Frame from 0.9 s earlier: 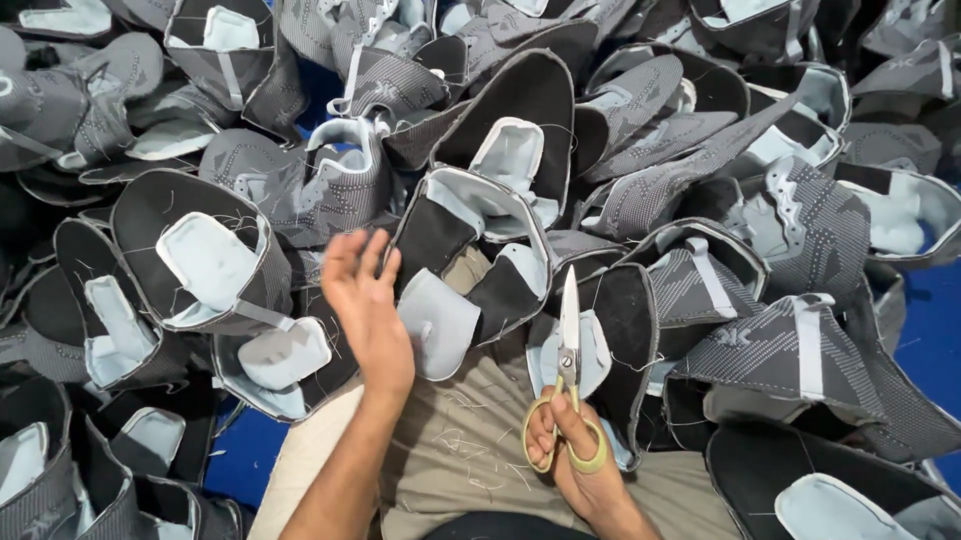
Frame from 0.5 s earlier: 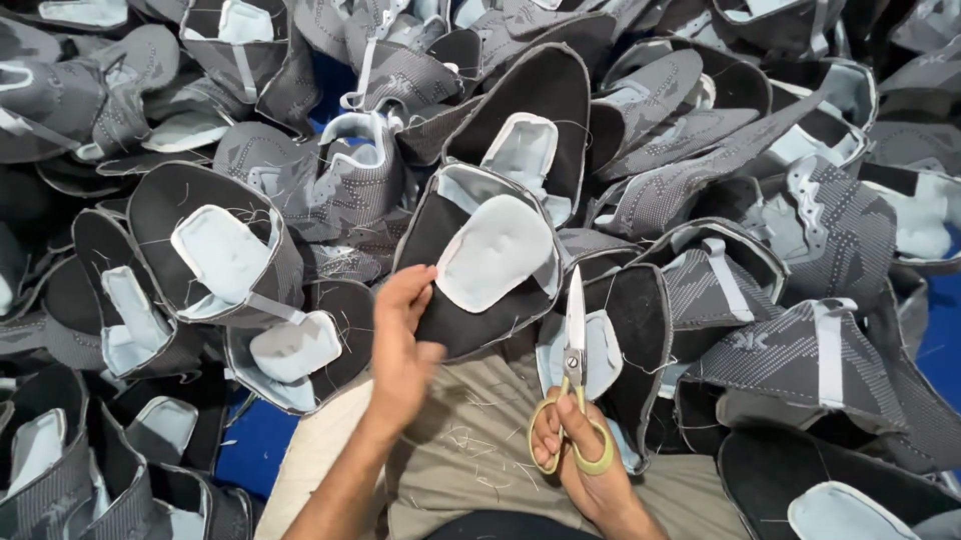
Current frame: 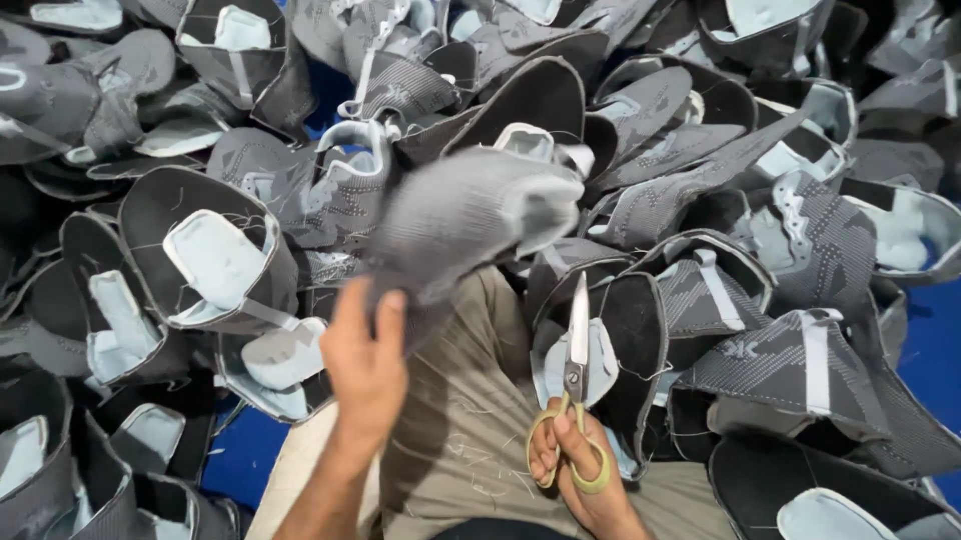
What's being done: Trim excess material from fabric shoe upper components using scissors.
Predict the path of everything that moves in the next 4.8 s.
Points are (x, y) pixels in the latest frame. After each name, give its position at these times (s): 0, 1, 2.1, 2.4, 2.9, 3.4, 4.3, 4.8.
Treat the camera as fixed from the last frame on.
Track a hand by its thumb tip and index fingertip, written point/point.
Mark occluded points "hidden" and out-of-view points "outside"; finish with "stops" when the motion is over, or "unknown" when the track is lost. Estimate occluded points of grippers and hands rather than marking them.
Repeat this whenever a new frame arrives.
scissors with yellow handles: (574, 375) (564, 374) (571, 378) (568, 379) (572, 369) (510, 408) (491, 341) (460, 350)
gray fabric shoe upper with pale blue tongue: (458, 233) (462, 294) hidden hidden hidden hidden hidden hidden
gray fabric shoe upper with pale blue tongue: (526, 117) (526, 117) (526, 117) (514, 166) (530, 168) (334, 254) (328, 272) (354, 358)
left hand: (407, 305)/(406, 279) (422, 292)/(424, 267) outside (505, 215)/(477, 158) (497, 238)/(485, 205) (208, 268)/(244, 253) (246, 331)/(272, 288) (233, 365)/(264, 328)
right hand: (563, 414)/(555, 444) (553, 407)/(547, 436) (565, 410)/(555, 436) (562, 406)/(553, 433) (563, 400)/(549, 420) (531, 465)/(506, 464) (493, 382)/(477, 413) (486, 340)/(460, 379)

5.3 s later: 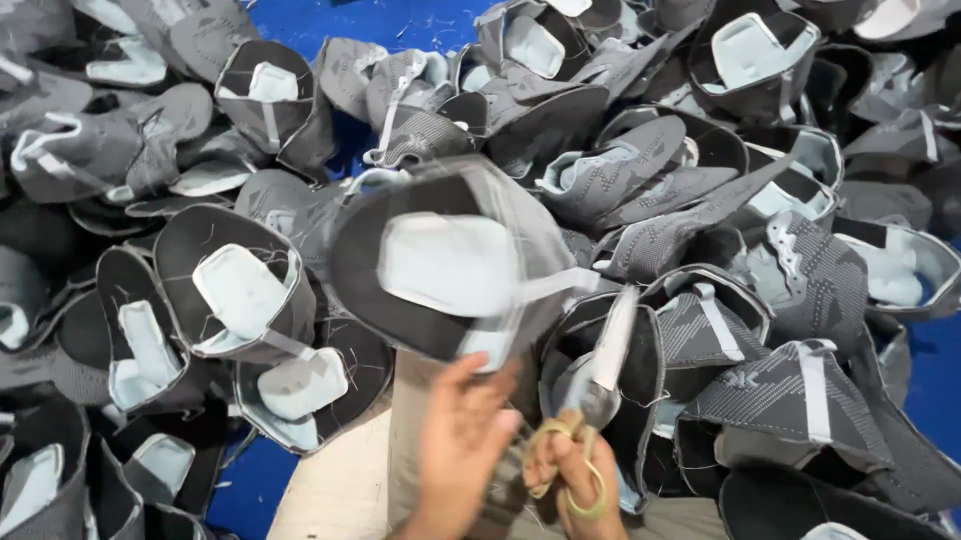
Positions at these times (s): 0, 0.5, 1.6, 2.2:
scissors with yellow handles: (595, 402) (558, 406) (492, 382) (485, 370)
gray fabric shoe upper with pale blue tongue: (451, 258) (478, 284) stops
left hand: (507, 416)/(474, 359) (450, 332)/(435, 300) (424, 276)/(429, 256) (395, 278)/(401, 284)
right hand: (558, 433)/(555, 448) (516, 453)/(524, 450) (528, 401)/(506, 443) (507, 402)/(495, 434)

